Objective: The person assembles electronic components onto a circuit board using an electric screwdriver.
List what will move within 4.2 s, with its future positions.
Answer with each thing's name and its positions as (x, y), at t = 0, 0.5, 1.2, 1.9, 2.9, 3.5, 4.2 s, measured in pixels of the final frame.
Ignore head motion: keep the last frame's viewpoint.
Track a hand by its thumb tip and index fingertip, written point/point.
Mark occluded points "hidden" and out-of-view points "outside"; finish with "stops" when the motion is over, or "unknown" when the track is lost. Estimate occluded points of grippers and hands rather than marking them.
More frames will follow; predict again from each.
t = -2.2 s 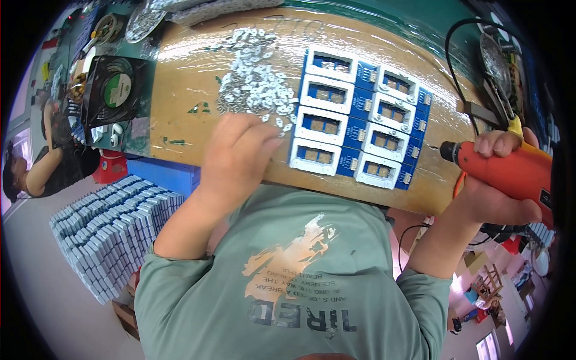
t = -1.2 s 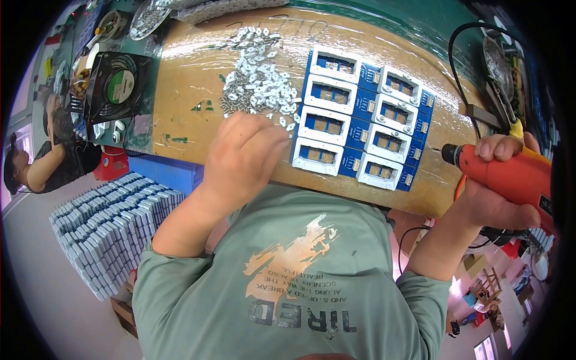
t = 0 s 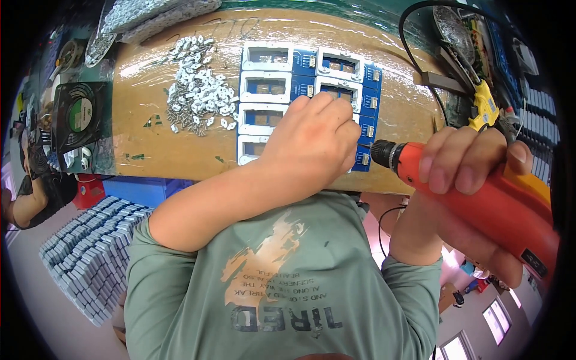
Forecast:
red electric screwdriver: (477, 196) (469, 186) (465, 177) (486, 162) (482, 155) (480, 158) (477, 159)
left hand: (341, 143)/(349, 138) (347, 145)/(353, 137) (357, 154)/(352, 140) (231, 137)/(233, 123) (225, 141)/(225, 130) (222, 142)/(221, 133) (220, 155)/(232, 142)
right hand: (469, 328)/(520, 154) (485, 317)/(492, 118) (476, 296)/(483, 100) (504, 238)/(497, 110) (509, 226)/(492, 105) (507, 231)/(492, 107) (504, 239)/(489, 105)

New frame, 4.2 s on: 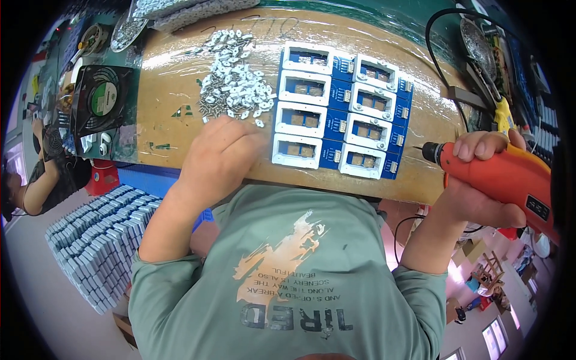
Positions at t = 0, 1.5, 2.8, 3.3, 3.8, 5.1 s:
red electric screwdriver: (497, 175) (496, 174) (494, 209) (476, 188) (462, 195) (502, 178)
left hand: (251, 152)/(266, 140) (241, 143)/(246, 131) (346, 148)/(352, 140) (352, 146)/(359, 139) (358, 149)/(359, 137) (242, 127)/(242, 121)
right hand: (516, 252)/(511, 125) (520, 244)/(514, 131) (487, 326)/(531, 175) (504, 321)/(495, 74) (467, 330)/(459, 113) (518, 250)/(516, 129)

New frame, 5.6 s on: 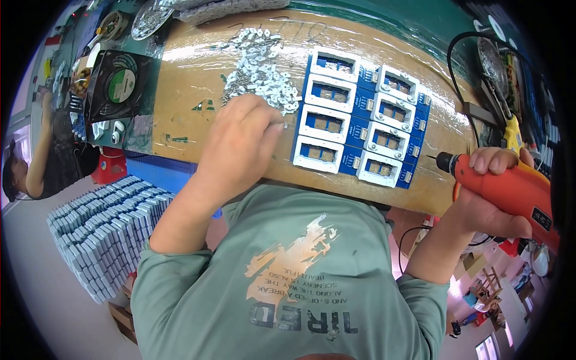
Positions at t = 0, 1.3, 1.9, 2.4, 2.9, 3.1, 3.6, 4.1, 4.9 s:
red electric screwdriver: (504, 184) (503, 188) (496, 236) (489, 230) (484, 229) (484, 232) (516, 182) (514, 165) (509, 172)
left hand: (276, 127)/(275, 122) (275, 128)/(283, 119) (377, 169)/(387, 162) (378, 166)/(389, 159) (384, 172)/(388, 162) (390, 176)/(391, 168) (344, 142)/(348, 132) (260, 125)/(258, 116) (264, 129)/(259, 119)
right hand: (522, 255)/(521, 145) (519, 266)/(517, 143) (466, 358)/(537, 196) (492, 331)/(523, 156) (454, 337)/(492, 187) (451, 341)/(500, 176) (526, 251)/(528, 133) (532, 230)/(507, 112) unknown

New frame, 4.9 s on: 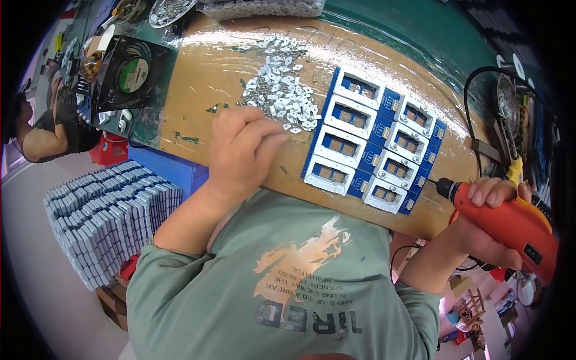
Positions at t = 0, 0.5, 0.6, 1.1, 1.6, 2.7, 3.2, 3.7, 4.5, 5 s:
red electric screwdriver: (505, 217) (501, 220) (500, 222) (475, 273) (443, 290) (426, 297) (477, 278) (496, 247) (493, 250) (485, 278)
left hand: (278, 140)/(276, 130) (277, 135)/(278, 127) (274, 132)/(276, 122) (319, 181)/(331, 173) (366, 205)/(372, 201) (367, 200)/(371, 200) (289, 130)/(287, 124) (285, 134)/(288, 127) (292, 140)/(297, 134) (290, 143)/(293, 136)

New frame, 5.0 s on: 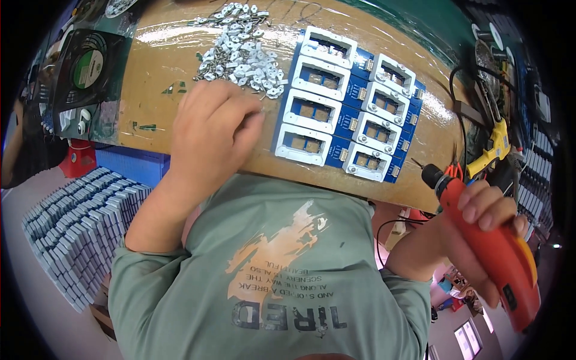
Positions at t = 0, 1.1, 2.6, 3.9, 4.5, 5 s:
red electric screwdriver: (491, 241) (420, 283) (439, 279) (473, 190) stops
blue circuit board panel with white frames: (351, 106) (351, 106) (369, 108) (361, 107) stops
left hand: (253, 116)/(254, 108) (313, 167)/(320, 158) (337, 172)/(345, 162) (254, 112)/(254, 103) (245, 114)/(246, 107) (253, 128)/(255, 120)
right hand: (465, 321)/(523, 223) (409, 311)/(423, 277) (434, 291)/(447, 270) (481, 290)/(493, 116) (474, 293)/(500, 126) (475, 291)/(498, 126)

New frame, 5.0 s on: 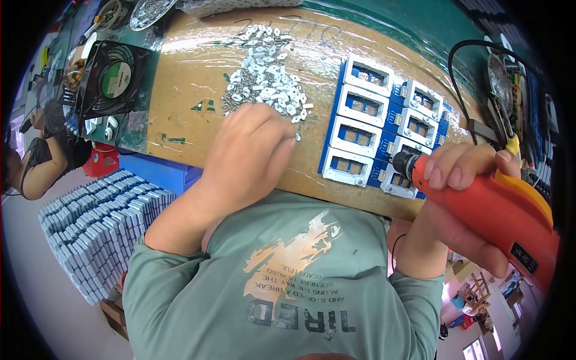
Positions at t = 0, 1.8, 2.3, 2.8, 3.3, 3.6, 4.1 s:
red electric screwdriver: (481, 207) (416, 289) (400, 289) (401, 289) (488, 230) (492, 220) (491, 220)
left hand: (285, 143)/(288, 136) (337, 182)/(342, 170) (336, 181)/(342, 169) (338, 182)/(336, 174) (288, 119)/(288, 113) (285, 117)/(287, 114) (291, 127)/(297, 121)
right hand: (482, 302)/(507, 151) (416, 315)/(427, 285) (378, 305)/(395, 270) outside/(407, 232) (467, 319)/(521, 176) (477, 314)/(509, 155) (470, 312)/(512, 164)

